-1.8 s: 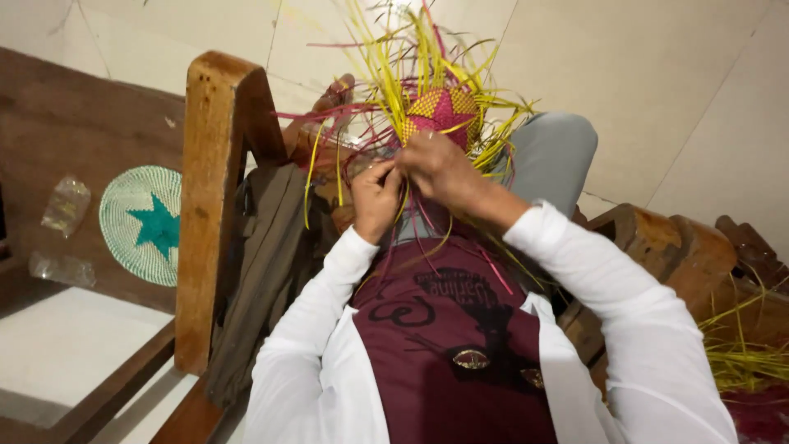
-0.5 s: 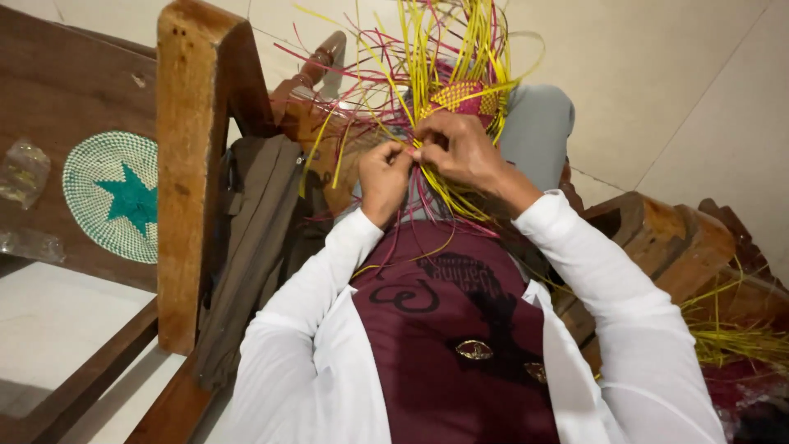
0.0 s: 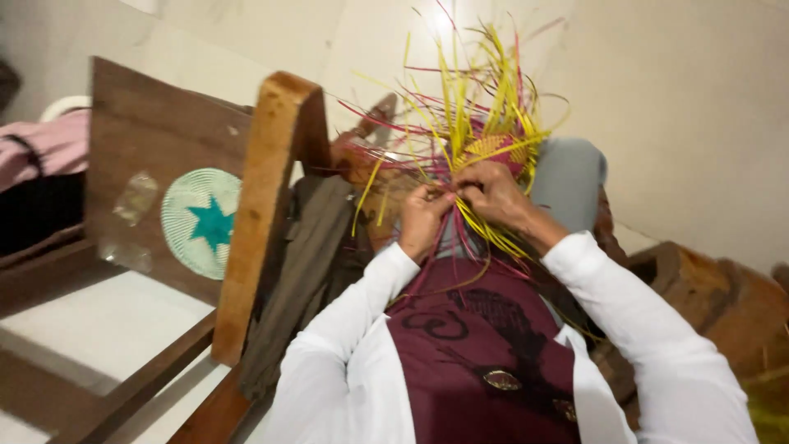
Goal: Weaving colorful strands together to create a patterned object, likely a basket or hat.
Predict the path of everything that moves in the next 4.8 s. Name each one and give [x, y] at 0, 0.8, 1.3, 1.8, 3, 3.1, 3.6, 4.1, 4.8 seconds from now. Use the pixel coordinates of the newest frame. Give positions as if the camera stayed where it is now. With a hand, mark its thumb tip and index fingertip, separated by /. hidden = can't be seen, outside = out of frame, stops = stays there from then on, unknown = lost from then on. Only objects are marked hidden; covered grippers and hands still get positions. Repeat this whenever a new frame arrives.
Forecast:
yellow and magenta woven piece with loose strands: [491, 157] [495, 164] [499, 166] [495, 168] [496, 160] [496, 159] [509, 152] [503, 155] [500, 156]
left hand: [455, 191]/[448, 184] [457, 199]/[458, 196] [453, 200]/[451, 181] [455, 201]/[444, 199] [453, 192]/[457, 194] [453, 191]/[457, 194] [453, 193]/[455, 197] [452, 191]/[452, 191] [454, 193]/[459, 191]
right hand: [457, 190]/[452, 188] [453, 203]/[447, 194] [441, 215]/[438, 210] [449, 242]/[438, 237] [474, 201]/[473, 205] [473, 204]/[472, 211] [447, 169]/[448, 179] [457, 194]/[451, 186] [458, 194]/[455, 189]

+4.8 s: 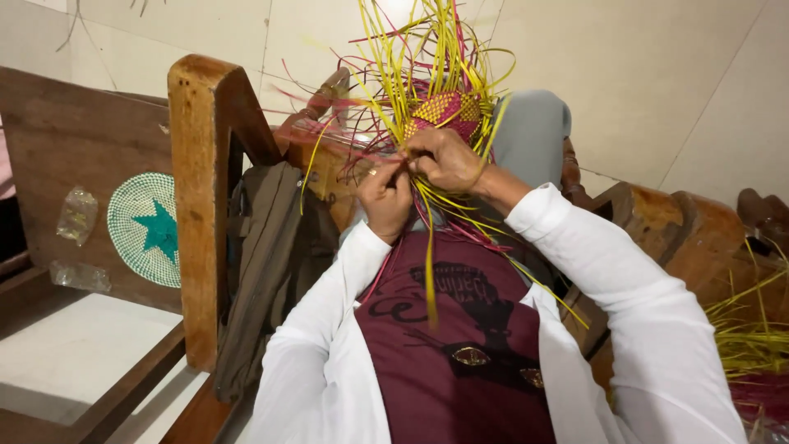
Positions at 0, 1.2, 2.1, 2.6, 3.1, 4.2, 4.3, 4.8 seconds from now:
right hand: [408, 167]/[404, 162] [396, 170]/[392, 164] [402, 169]/[401, 164] [405, 169]/[394, 163] [388, 236]/[372, 242] [401, 163]/[403, 157] [408, 159]/[418, 155] [414, 166]/[407, 160]

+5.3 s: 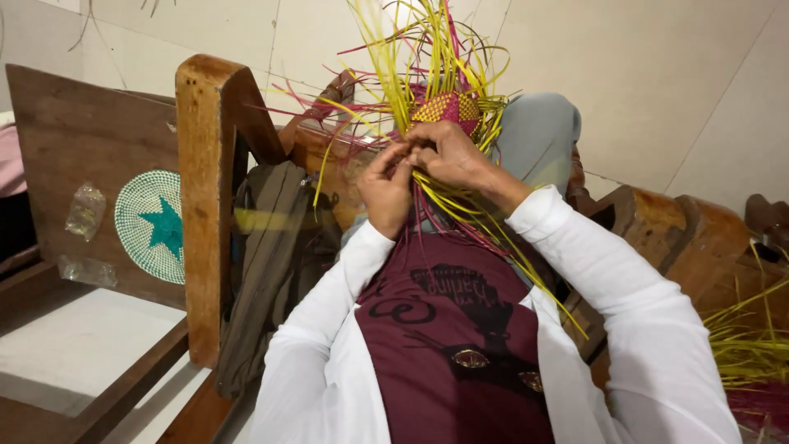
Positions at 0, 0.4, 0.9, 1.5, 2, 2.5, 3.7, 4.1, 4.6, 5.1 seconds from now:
left hand: [413, 158]/[407, 144] [404, 162]/[382, 153] [407, 161]/[406, 152] [401, 150]/[401, 146] [403, 157]/[412, 162] [401, 165]/[410, 158] [399, 157]/[406, 157] [413, 151]/[407, 169] [402, 155]/[406, 158] [408, 157]/[405, 150]
right hand: [413, 156]/[400, 148] [394, 214]/[396, 210] [414, 170]/[411, 163] [392, 192]/[391, 188] [416, 165]/[414, 158] [402, 157]/[397, 148] [423, 165]/[424, 170] [391, 118]/[382, 134] [423, 182]/[407, 187] [432, 194]/[418, 198]

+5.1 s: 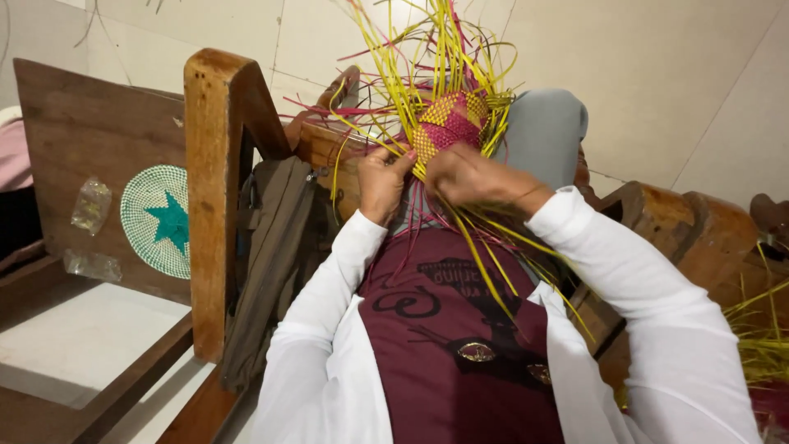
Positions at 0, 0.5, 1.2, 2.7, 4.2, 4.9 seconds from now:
yellow and magenta woven piece with loose strands: [449, 126] [454, 112] [457, 111] [479, 102] [472, 89] [474, 100]
left hand: [414, 153]/[411, 146] [420, 150]/[413, 140] [418, 151]/[411, 139] [429, 136]/[421, 125] [435, 132]/[433, 124] [433, 133]/[434, 127]
right hand: [438, 190]/[425, 193] [426, 126]/[420, 136] [421, 141]/[416, 138] [439, 131]/[424, 111] [439, 135]/[428, 134] [434, 135]/[432, 128]

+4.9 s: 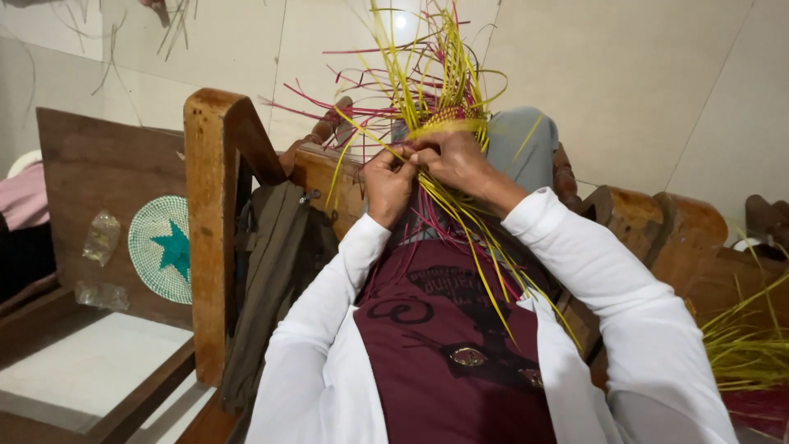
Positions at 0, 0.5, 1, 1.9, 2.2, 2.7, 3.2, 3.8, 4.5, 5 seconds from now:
left hand: [415, 156]/[415, 151] [418, 172]/[412, 165] [398, 165]/[404, 173] [400, 168]/[405, 169] [403, 169]/[408, 170] [405, 164]/[408, 159] [407, 164]/[412, 164] [415, 158]/[417, 156] [416, 161]/[412, 153] [417, 160]/[411, 163]
right hand: [415, 158]/[413, 151] [397, 181]/[388, 178] [410, 175]/[401, 167] [400, 154]/[401, 157] [413, 179]/[410, 182] [408, 151]/[407, 150] [417, 151]/[410, 160] [416, 155]/[417, 152] [420, 156]/[405, 148] [393, 232]/[386, 232]

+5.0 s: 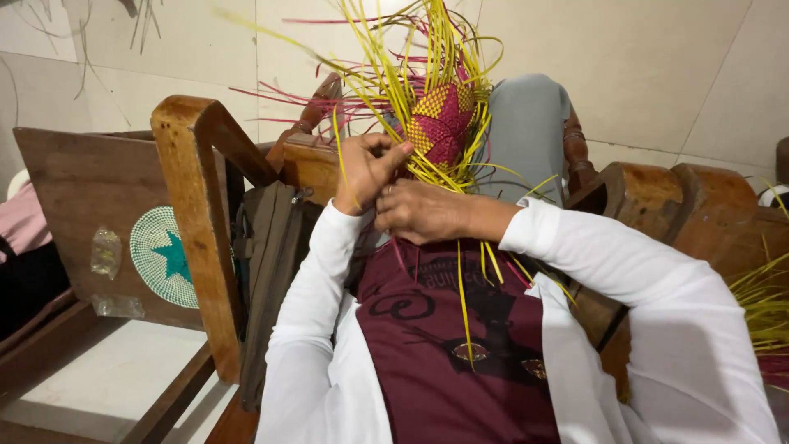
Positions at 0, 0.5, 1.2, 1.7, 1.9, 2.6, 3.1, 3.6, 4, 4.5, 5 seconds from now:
yellow and magenta woven piece with loose strands: [440, 121] [443, 105] [443, 109] [443, 106] [443, 105] [447, 107] [447, 106] [447, 101] [442, 109] [450, 101] [440, 120]
left hand: [409, 147]/[403, 150] [393, 153]/[404, 152] [392, 156]/[404, 155] [390, 158]/[403, 151] [394, 161]/[405, 163] [381, 146]/[383, 150] [395, 154]/[402, 153] [400, 148]/[402, 147] [409, 145]/[409, 142] [407, 145]/[401, 126] [401, 148]/[394, 151]
right hand: [390, 229]/[382, 231] [409, 150]/[400, 146] [415, 164]/[407, 169] [413, 160]/[399, 146] [399, 155]/[395, 145] [387, 148]/[391, 146] [408, 148]/[408, 151] [401, 137]/[402, 135] [424, 170]/[414, 179] [410, 146]/[403, 150] [391, 211]/[379, 214]

